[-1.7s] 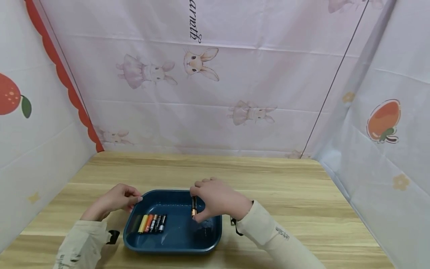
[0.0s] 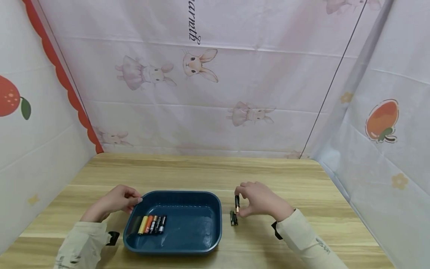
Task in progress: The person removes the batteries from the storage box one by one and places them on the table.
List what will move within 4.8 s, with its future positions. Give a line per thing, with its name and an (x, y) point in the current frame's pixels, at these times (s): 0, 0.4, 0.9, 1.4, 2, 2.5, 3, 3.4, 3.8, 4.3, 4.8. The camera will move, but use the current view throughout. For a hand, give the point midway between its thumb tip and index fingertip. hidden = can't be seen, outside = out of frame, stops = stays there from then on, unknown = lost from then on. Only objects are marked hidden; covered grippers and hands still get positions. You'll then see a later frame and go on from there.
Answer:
black and gold battery: (237, 204) (242, 214) stops
right hand: (234, 205) (240, 214) (237, 216) (237, 217) (237, 216) (231, 204) (212, 191) (195, 190) (180, 190) (165, 193) (159, 205)

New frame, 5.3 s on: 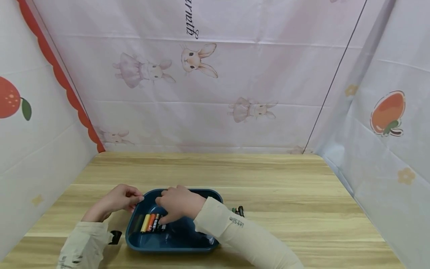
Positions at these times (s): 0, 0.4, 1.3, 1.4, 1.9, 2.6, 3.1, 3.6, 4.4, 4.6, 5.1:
black and silver battery: (164, 225) hidden hidden hidden hidden (172, 222) (175, 218) (184, 208) (206, 199) (213, 198) (229, 198)
right hand: (157, 215) (159, 222) (161, 228) (160, 228) (162, 226) (167, 224) (170, 216) (180, 208) (202, 202) (209, 201) (226, 200)

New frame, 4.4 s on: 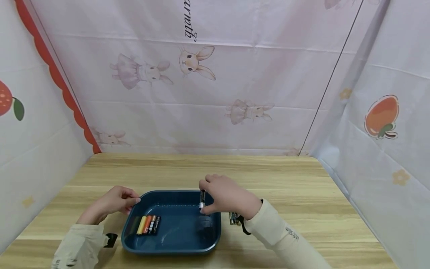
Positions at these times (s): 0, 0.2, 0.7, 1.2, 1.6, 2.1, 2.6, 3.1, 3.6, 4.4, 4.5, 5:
black and silver battery: (202, 200) (210, 198) (226, 199) (238, 203) (244, 209) (242, 213) stops
right hand: (199, 202) (206, 201) (223, 200) (236, 204) (242, 211) (239, 215) (239, 216) (238, 217) (235, 206) (204, 195) (200, 194) (176, 195)

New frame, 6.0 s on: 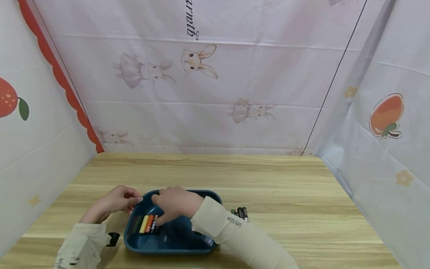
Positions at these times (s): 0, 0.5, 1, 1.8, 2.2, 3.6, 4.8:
black battery: (158, 226) hidden hidden hidden hidden (181, 209) (226, 196)
right hand: (153, 214) (153, 221) (155, 225) (156, 223) (160, 221) (178, 210) (222, 198)

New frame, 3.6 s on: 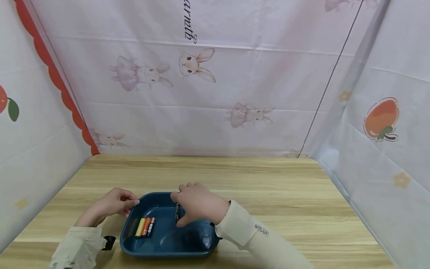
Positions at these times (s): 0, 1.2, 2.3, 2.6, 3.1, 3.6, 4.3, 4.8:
black battery: (177, 213) (223, 200) (248, 215) stops
right hand: (174, 214) (219, 202) (244, 216) (243, 217) (242, 217) (241, 212) (215, 197) (194, 191)

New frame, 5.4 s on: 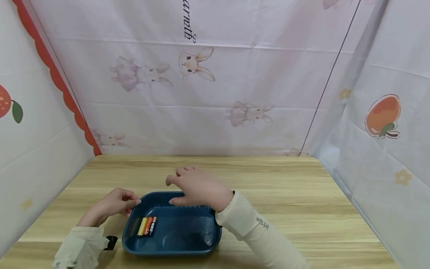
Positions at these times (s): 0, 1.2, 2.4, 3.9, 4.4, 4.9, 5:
orange and dark blue battery: (153, 225) hidden hidden hidden (165, 217) (174, 209) (177, 207)
right hand: (167, 194) (148, 223) (146, 226) (153, 223) (159, 219) (171, 213) (174, 211)

